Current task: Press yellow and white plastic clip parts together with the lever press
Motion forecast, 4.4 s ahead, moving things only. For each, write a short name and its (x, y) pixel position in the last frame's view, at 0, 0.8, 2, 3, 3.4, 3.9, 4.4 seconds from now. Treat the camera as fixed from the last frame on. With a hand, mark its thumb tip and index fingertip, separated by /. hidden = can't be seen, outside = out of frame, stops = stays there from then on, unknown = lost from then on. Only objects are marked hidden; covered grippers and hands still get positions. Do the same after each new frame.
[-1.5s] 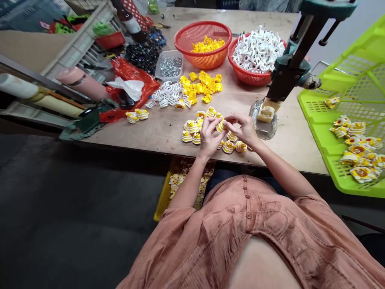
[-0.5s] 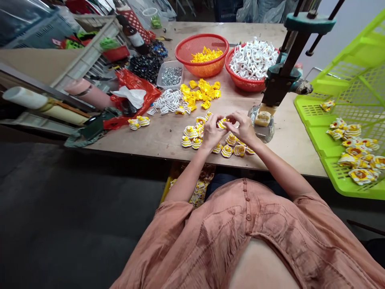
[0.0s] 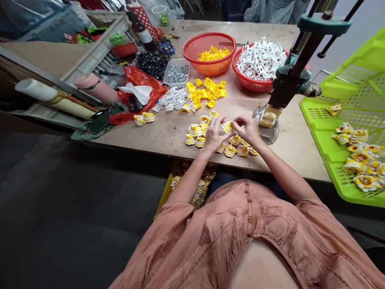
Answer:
yellow and white plastic clip: hidden hidden hidden hidden (192, 129) (190, 125) (205, 126)
left hand: (233, 130)/(225, 118) (233, 121)/(229, 112) (223, 119)/(221, 105) (224, 131)/(211, 112) (195, 133)/(192, 126) (193, 128)/(190, 122) (214, 131)/(208, 118)
right hand: (232, 122)/(233, 125) (230, 114)/(231, 116) (223, 111)/(225, 113) (219, 119)/(222, 119) (223, 123)/(222, 125) (219, 126)/(217, 126) (210, 123)/(210, 124)

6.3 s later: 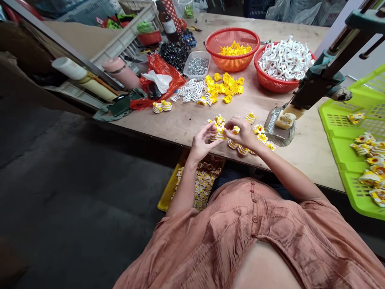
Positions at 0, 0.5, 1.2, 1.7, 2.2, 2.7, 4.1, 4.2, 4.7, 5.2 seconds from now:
yellow and white plastic clip: hidden hidden hidden hidden hidden hidden (207, 113) (214, 116) (217, 122) hidden
left hand: (222, 140)/(216, 126) (218, 138)/(213, 129) (216, 139)/(210, 131) (216, 129)/(209, 114) (224, 123)/(221, 114) (215, 126)/(209, 117) (204, 102)/(213, 107) (208, 104)/(218, 111) (209, 112)/(217, 121) (238, 137)/(225, 127)
right hand: (225, 131)/(225, 132) (221, 133)/(221, 131) (227, 122)/(227, 125) (219, 119)/(222, 121) (217, 123)/(219, 125) (232, 120)/(233, 122) (214, 113)/(214, 107) (220, 116)/(218, 114) (237, 126)/(235, 120) (242, 148)/(258, 132)

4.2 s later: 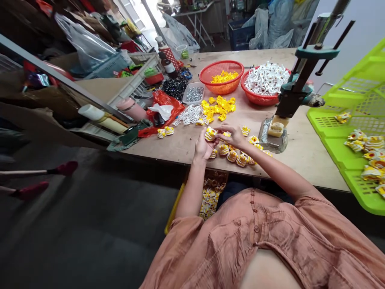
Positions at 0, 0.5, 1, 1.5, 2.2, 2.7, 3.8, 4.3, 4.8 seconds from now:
bunch of yellow and white clips: hidden hidden (231, 147) (233, 144) (204, 186) hidden hidden hidden hidden
bunch of yellow and white clips: hidden hidden hidden hidden (232, 137) (232, 137) (233, 135) (201, 182) hidden
left hand: (204, 125)/(214, 130) (205, 132)/(214, 138) (235, 150)/(222, 142) (237, 142)/(235, 140) (196, 184)/(199, 180) (174, 179)/(165, 176) (228, 131)/(228, 131) (194, 183)/(197, 179) (182, 185)/(178, 182)
right hand: (216, 134)/(214, 132) (231, 141)/(229, 136) (241, 160)/(254, 143) (240, 140)/(238, 138) (197, 184)/(198, 182) (199, 188)/(196, 183) (226, 146)/(233, 130) (203, 197)/(195, 182) (208, 198)/(196, 188)

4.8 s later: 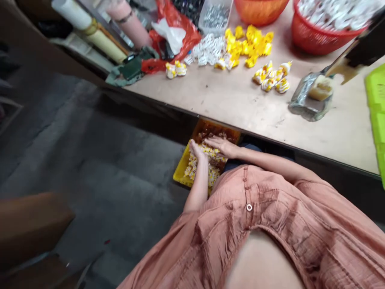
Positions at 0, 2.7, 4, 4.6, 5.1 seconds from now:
yellow and white plastic clip: hidden hidden (317, 121) (326, 114) (320, 93)
left hand: (192, 135)/(186, 131) (204, 150)/(195, 147) (315, 123)/(327, 113) (330, 110)/(324, 105) (327, 95)/(322, 86)
right hand: (217, 153)/(206, 140) (235, 135)/(228, 132) (335, 115)/(326, 114) (351, 105)/(345, 104) (329, 94)/(331, 84)

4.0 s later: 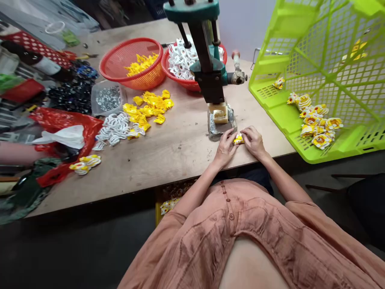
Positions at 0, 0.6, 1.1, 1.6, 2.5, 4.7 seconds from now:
press lever with pink knob: (236, 63) (236, 63) (236, 63) (236, 63) (237, 35) (236, 63)
yellow and white plastic clip: (238, 139) (235, 137) (221, 126) (221, 116) (221, 117) (180, 132)
yellow and white plastic clip: (279, 83) (279, 83) (279, 83) (279, 83) hidden (270, 91)
left hand: (237, 143)/(238, 133) (230, 139)/(229, 133) (219, 131)/(218, 122) (216, 117)/(215, 114) (229, 137)/(207, 111) (186, 138)/(184, 130)
right hand: (243, 133)/(238, 134) (238, 130)/(239, 126) (221, 129)/(220, 120) (222, 118)/(223, 113) outside/(237, 23) (264, 92)/(268, 89)

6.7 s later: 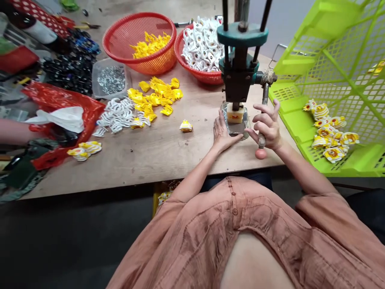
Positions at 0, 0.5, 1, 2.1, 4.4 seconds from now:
press lever with pink knob: (263, 119) (309, 29) (262, 60) (262, 60) hidden
yellow and white plastic clip: (235, 117) (235, 117) hidden (201, 135) (201, 135)
left hand: (243, 137)/(222, 111) (238, 127)/(222, 109) unknown
right hand: (241, 135)/(254, 135) (292, 13)/(284, 42) (286, 73)/(287, 77) (237, 127)/(238, 119) unknown

